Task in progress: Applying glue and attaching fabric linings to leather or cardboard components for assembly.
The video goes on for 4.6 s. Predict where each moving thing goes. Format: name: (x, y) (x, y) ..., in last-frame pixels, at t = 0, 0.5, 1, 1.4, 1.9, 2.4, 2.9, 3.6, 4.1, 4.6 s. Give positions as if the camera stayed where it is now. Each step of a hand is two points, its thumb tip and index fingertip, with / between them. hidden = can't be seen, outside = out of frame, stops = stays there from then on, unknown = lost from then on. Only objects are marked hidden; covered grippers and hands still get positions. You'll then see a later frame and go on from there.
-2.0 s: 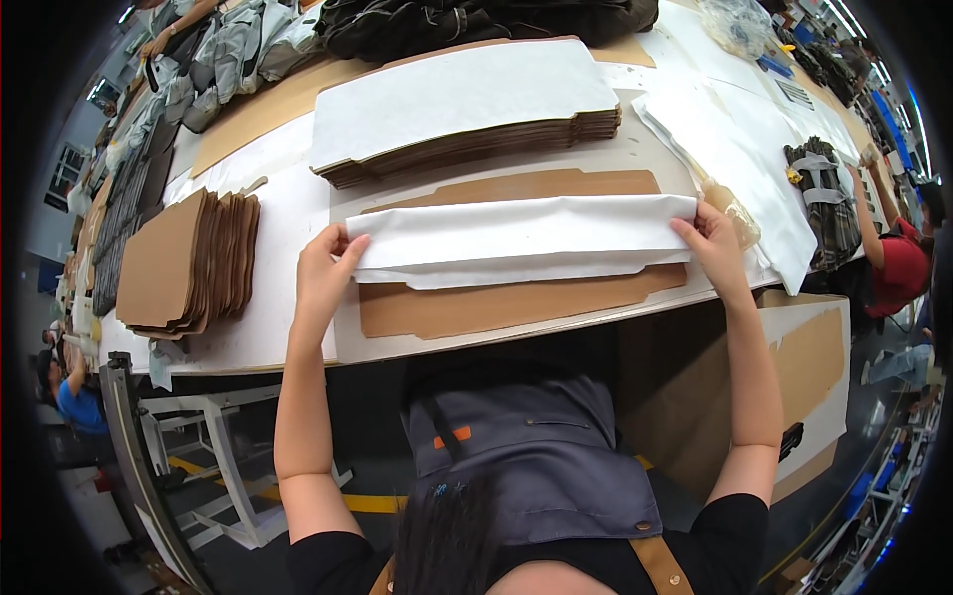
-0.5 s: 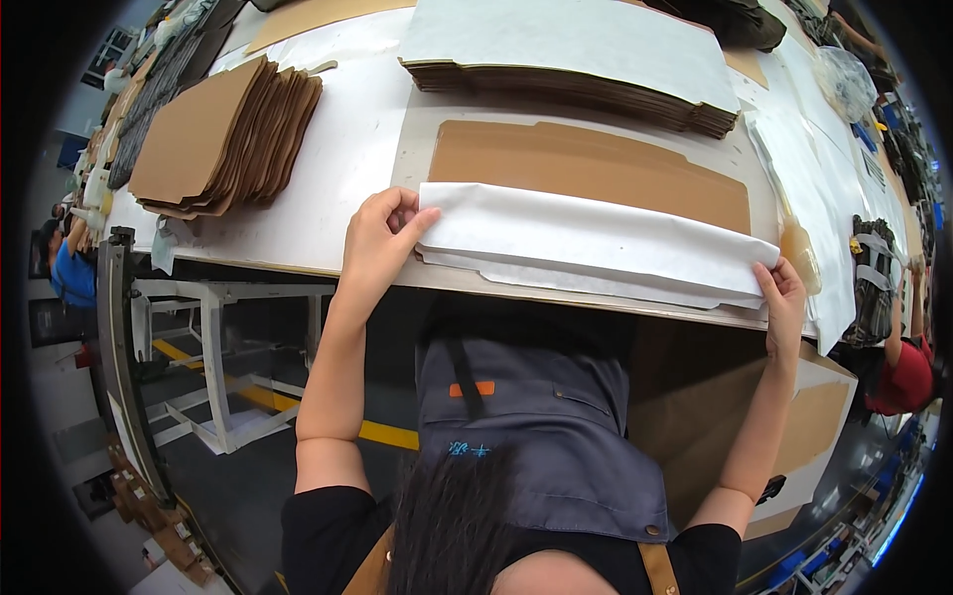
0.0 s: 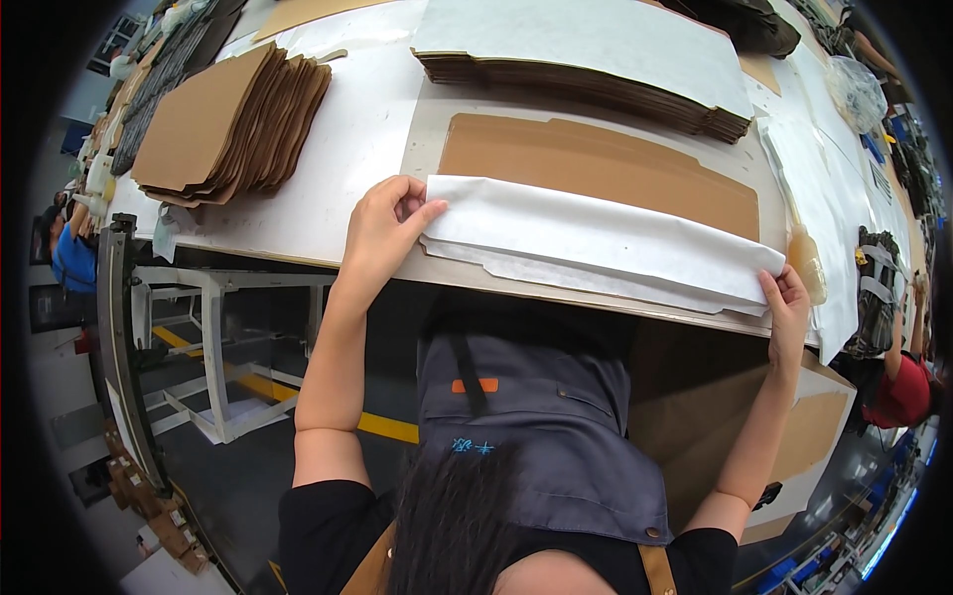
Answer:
white fabric lining sheet: (602, 244) (602, 246) (606, 250) (613, 251) (620, 249) (621, 243) (629, 243) (625, 244) (631, 246) (616, 243)
left hand: (440, 204)/(424, 205) (443, 207)/(424, 206) (434, 208)/(416, 203) (429, 209)/(412, 205) (481, 211)/(501, 164) (668, 360)/(708, 296) (658, 364)/(705, 298) (529, 332)/(531, 252) (469, 274)/(429, 203) (512, 259)/(521, 207)
right hand: (764, 271)/(762, 265) (765, 271)/(764, 265) (759, 268)/(758, 262) (754, 270)/(752, 265) (748, 271)/(750, 269) (742, 269)/(752, 271) (721, 312)/(738, 287) (673, 338)/(701, 307) (728, 328)/(749, 311) (712, 279)/(716, 267)

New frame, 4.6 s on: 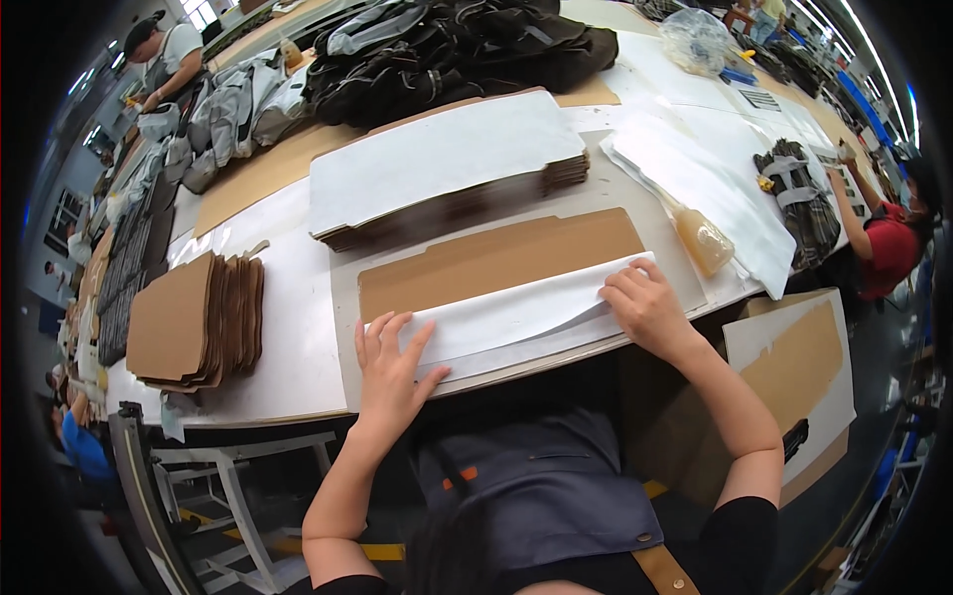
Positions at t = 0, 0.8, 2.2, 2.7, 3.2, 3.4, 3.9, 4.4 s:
white fabric lining sheet: (514, 320) (503, 301) (513, 305) (522, 297) stops
left hand: (441, 367)/(429, 326) (396, 272)/(386, 272) (500, 328)/(497, 269) (505, 343)/(499, 275) (502, 343)/(496, 276) (502, 339)/(496, 276) (513, 242)/(534, 224) (539, 228)/(568, 206)
right hand: (614, 303)/(610, 293) (588, 226)/(595, 224) (583, 256)/(581, 216) (576, 295)/(589, 232) unknown

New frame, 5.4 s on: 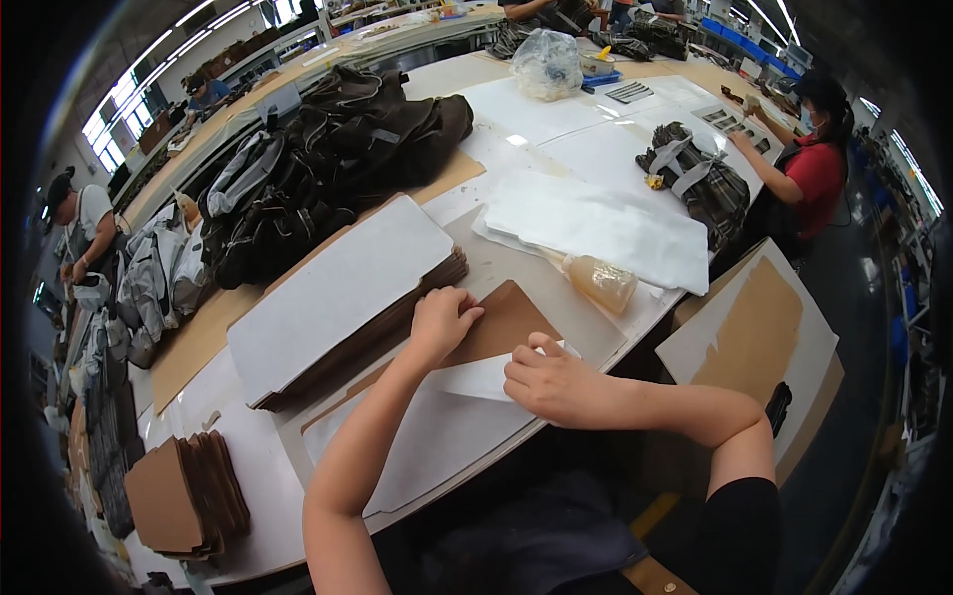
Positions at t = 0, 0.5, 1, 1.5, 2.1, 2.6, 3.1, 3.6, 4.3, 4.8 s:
white fabric lining sheet: (447, 421) (438, 431) (438, 409) (440, 408) (444, 408) stops
left hand: (478, 310)/(468, 307) (403, 342)/(410, 332) (382, 377)/(374, 368) (414, 420)/(408, 391) (429, 425)/(415, 388) (437, 422)/(423, 382) (438, 415)/(423, 375) (437, 412)/(422, 377) (496, 387)/(477, 337) (451, 339)/(472, 309)
right hand: (528, 392)/(526, 389) (526, 356)/(516, 336) (519, 308)/(508, 283) (505, 294)/(494, 278) (510, 297)/(497, 280) (513, 300)/(498, 267) (519, 305)/(508, 252) (520, 306)/(507, 252) (520, 304)/(507, 251) (516, 312)/(504, 253)

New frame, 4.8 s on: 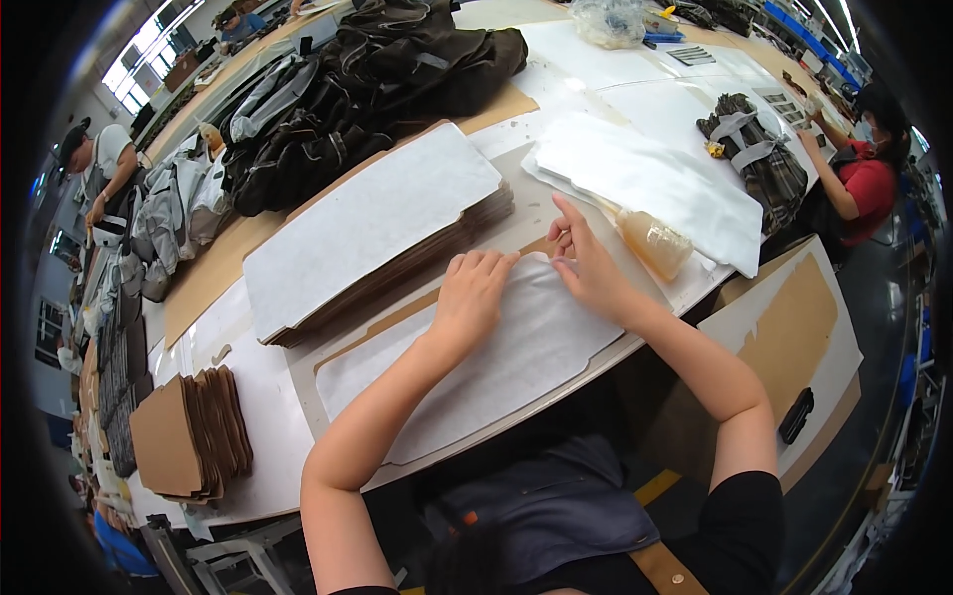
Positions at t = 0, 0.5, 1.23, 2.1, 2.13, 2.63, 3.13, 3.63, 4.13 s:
white fabric lining sheet: (476, 357) (479, 357) (479, 353) (505, 344) (505, 343) (508, 345) (498, 346) (498, 339) (498, 337)
left hand: (487, 285)/(513, 255) (481, 300)/(503, 268) (543, 285)/(558, 256) (555, 276)/(558, 248) (555, 277)/(559, 249) (543, 271)/(551, 239) (561, 332)/(562, 267) (566, 319)/(569, 261) (581, 322)/(567, 256)
right hand: (560, 264)/(556, 199) (564, 246)/(573, 181) (608, 270)/(599, 217) (642, 312)/(630, 295) (643, 312)/(629, 295) (640, 320)/(617, 302) (638, 321)/(615, 318) (635, 327)/(616, 322) (632, 330)/(617, 325)

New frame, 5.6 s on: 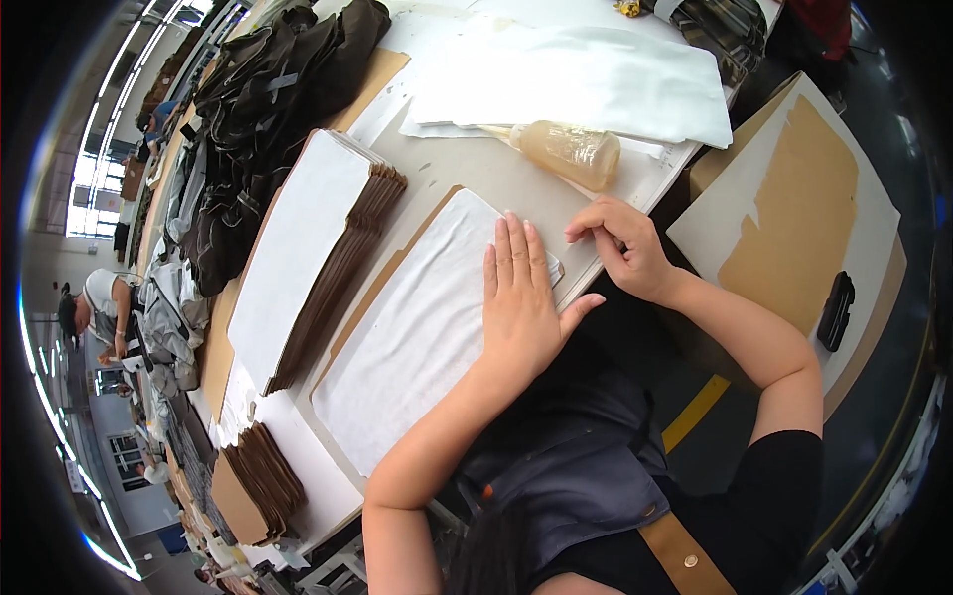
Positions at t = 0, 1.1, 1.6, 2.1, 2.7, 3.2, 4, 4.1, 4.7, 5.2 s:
white fabric lining sheet: (435, 324) (431, 329) (427, 336) (436, 338) (451, 335) (443, 338) (428, 343) (424, 345) stops
left hand: (596, 299)/(524, 227) (601, 312)/(542, 246) (610, 310)/(552, 250) (451, 312)/(417, 275) (457, 326)/(404, 284) (406, 385)/(350, 355) (376, 410)/(334, 393) (363, 411)/(327, 397) (305, 412)/(301, 398) (299, 416)/(293, 400)
right hand: (597, 223)/(577, 229) (600, 226)/(578, 230) (602, 217)/(581, 226) (517, 243)/(479, 218) (490, 285)/(463, 198) (453, 348)/(414, 268) (392, 423)/(339, 376) (387, 427)/(334, 384) (351, 423)/(317, 393) (407, 516)/(353, 456)

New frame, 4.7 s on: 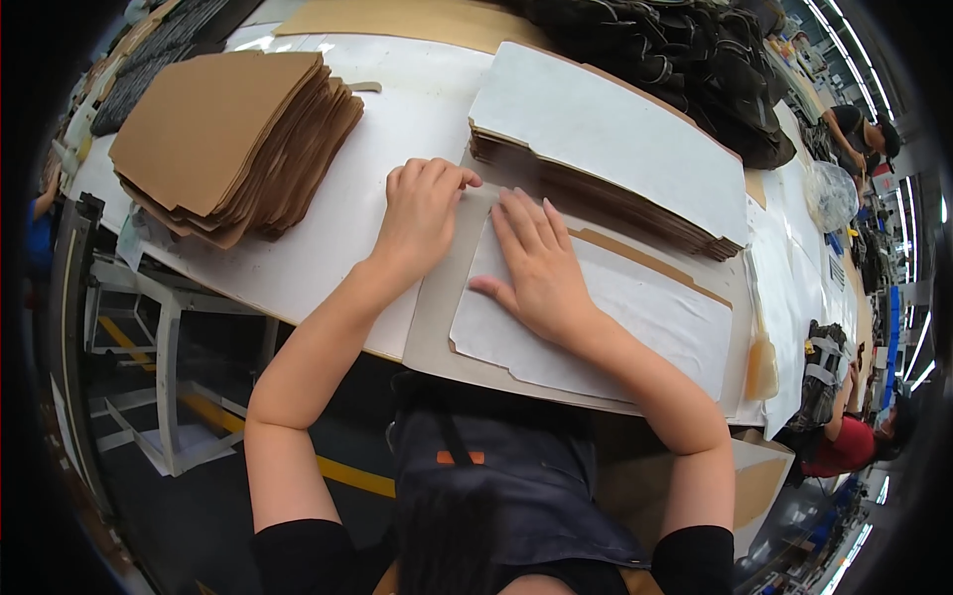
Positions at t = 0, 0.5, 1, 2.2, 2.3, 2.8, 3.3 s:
left hand: (452, 192)/(474, 181) (443, 184)/(469, 171) (453, 168)/(474, 157) (459, 289)/(469, 230) (474, 301)/(487, 243) (499, 279)/(516, 221) (451, 196)/(459, 182)
right hand: (483, 272)/(504, 211) (414, 415)/(444, 299) (402, 490)/(405, 392) (661, 403)/(709, 371) (665, 397)/(710, 363) (665, 337)/(694, 295) (673, 289)/(682, 274)

